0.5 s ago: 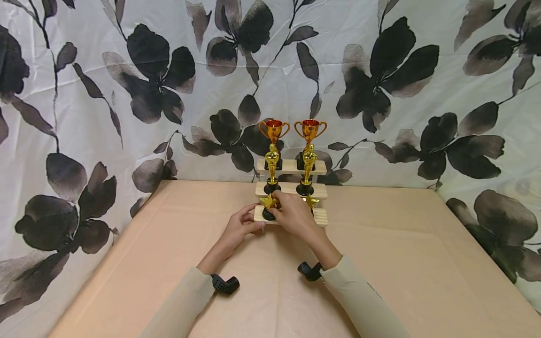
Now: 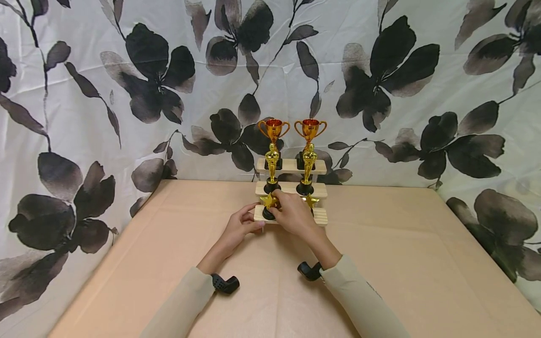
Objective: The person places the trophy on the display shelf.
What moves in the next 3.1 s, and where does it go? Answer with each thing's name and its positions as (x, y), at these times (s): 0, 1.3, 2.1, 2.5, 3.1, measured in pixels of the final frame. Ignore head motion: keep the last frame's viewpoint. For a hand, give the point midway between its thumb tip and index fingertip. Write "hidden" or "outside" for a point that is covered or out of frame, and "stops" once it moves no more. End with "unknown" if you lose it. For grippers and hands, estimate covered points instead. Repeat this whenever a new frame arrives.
right hand: (276, 203) (280, 196) (307, 186) (315, 183) unknown

